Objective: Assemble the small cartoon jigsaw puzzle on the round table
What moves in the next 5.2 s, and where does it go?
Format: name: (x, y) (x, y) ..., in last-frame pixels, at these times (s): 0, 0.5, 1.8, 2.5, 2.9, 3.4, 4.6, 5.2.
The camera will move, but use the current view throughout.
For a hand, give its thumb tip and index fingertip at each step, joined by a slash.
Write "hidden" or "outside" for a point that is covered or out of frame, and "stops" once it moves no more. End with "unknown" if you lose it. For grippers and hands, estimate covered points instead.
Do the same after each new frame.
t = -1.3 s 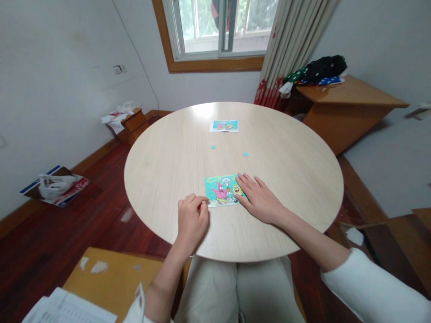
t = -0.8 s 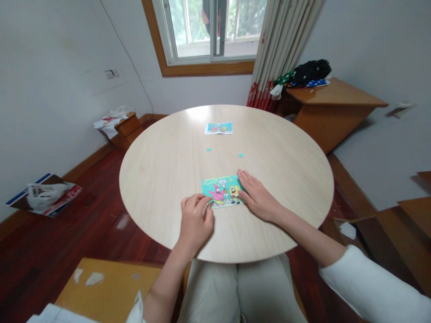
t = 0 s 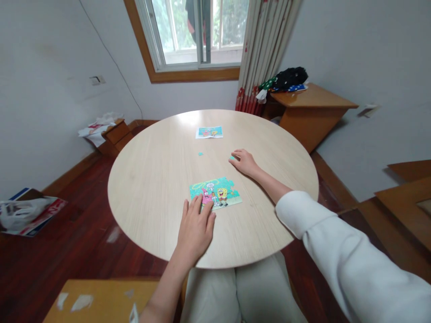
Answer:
small turquoise puzzle piece: (232, 159) (231, 160) (233, 162) (229, 168) (230, 167) (226, 173) stops
right hand: (229, 160)/(229, 158) (229, 160)/(232, 159) (231, 161)/(232, 161) (227, 167)/(227, 165) (227, 166)/(224, 166) (223, 172)/(222, 171) (224, 176)/(222, 176) (224, 176)/(223, 176)

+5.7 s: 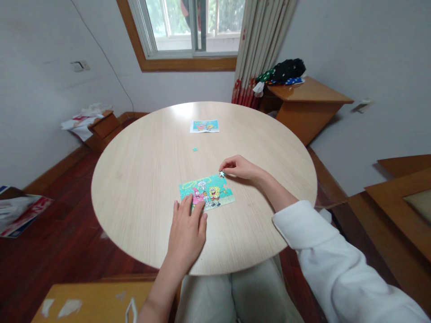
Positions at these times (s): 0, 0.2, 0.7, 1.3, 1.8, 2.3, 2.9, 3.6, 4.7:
left hand: (202, 213)/(204, 203) (202, 213)/(204, 204) (202, 213)/(204, 204) (202, 213)/(203, 204) (202, 213)/(203, 203) (202, 212)/(203, 199) (198, 206)/(195, 189) (176, 158)/(175, 165) (140, 161)/(139, 165)
right hand: (223, 172)/(220, 174) (222, 174)/(219, 175) (220, 175)/(219, 176) (221, 176)/(221, 175) (222, 176)/(222, 174) (221, 177)/(222, 174) (228, 156)/(232, 153) (231, 150)/(234, 150) (199, 152)/(198, 154)

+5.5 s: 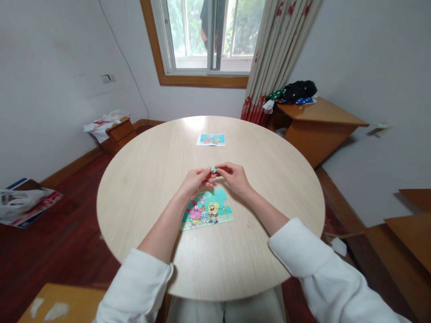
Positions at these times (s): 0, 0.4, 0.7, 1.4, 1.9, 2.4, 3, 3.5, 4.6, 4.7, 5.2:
cartoon jigsaw puzzle: (205, 209) (205, 209) (205, 209) (205, 209) (205, 209) (205, 209) (205, 209) (205, 202) stops
small turquoise puzzle piece: (214, 170) (213, 171) (215, 169) (215, 172) (214, 171) (215, 173) (224, 181) (225, 189) stops
left hand: (211, 169)/(215, 174) (215, 171)/(212, 176) (216, 171)/(215, 176) (213, 172)/(212, 176) (216, 171)/(211, 177) (218, 174)/(213, 177) (215, 206)/(205, 199) (213, 197)/(206, 194) stops
right hand: (214, 169)/(214, 169) (214, 172)/(215, 163) (216, 166)/(215, 163) (214, 171)/(212, 169) (213, 171)/(216, 174) (216, 172)/(220, 176) (224, 180)/(229, 184) (225, 190)/(229, 191) stops

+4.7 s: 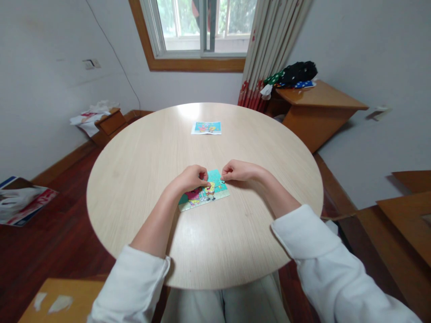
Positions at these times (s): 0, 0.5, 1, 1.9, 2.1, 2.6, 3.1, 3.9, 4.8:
left hand: (211, 186)/(204, 184) (211, 185)/(204, 184) (211, 186)/(204, 184) (211, 186)/(205, 184) (211, 186)/(205, 184) (211, 186)/(204, 184) (210, 185)/(205, 183) (177, 150)/(177, 157) (197, 192)/(185, 178)
right hand: (222, 180)/(226, 182) (223, 180)/(228, 182) (223, 181)/(229, 182) (223, 181)/(229, 182) (223, 180)/(229, 182) (224, 181)/(229, 181) (224, 181)/(230, 181) (190, 189)/(193, 171) (208, 187)/(210, 171)

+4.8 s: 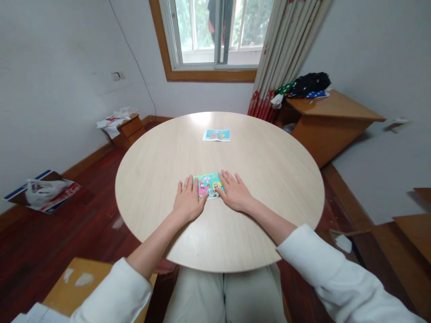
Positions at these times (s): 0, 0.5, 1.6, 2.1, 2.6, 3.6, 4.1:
cartoon jigsaw puzzle: (209, 186) (214, 176) (220, 169) stops
cartoon reference picture sheet: (217, 135) (217, 135) (217, 135) (214, 138) (215, 143) (214, 145) (212, 147)
left hand: (206, 192)/(196, 179) (212, 181)/(203, 170) (211, 168)/(205, 161) (198, 163)/(200, 159) (197, 162)/(200, 159) (192, 161)/(197, 159) (205, 165)/(204, 158)

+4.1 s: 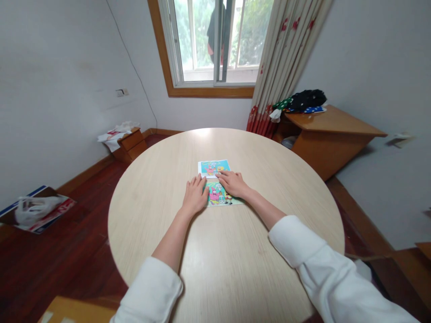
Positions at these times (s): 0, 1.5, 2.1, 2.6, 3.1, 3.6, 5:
cartoon jigsaw puzzle: (220, 194) (222, 201) stops
cartoon reference picture sheet: (214, 168) (219, 177) stops
left hand: (207, 187)/(206, 178) (211, 197)/(209, 189) (211, 199)/(208, 190) (210, 199)/(208, 190) (208, 197)/(207, 189) (208, 198)/(208, 190) (198, 208)/(206, 207)
right hand: (219, 178)/(215, 176) (232, 189)/(227, 184) (234, 191)/(229, 185) (242, 187)/(236, 184) (246, 192)/(237, 185) (242, 192)/(235, 186) (247, 205)/(238, 200)

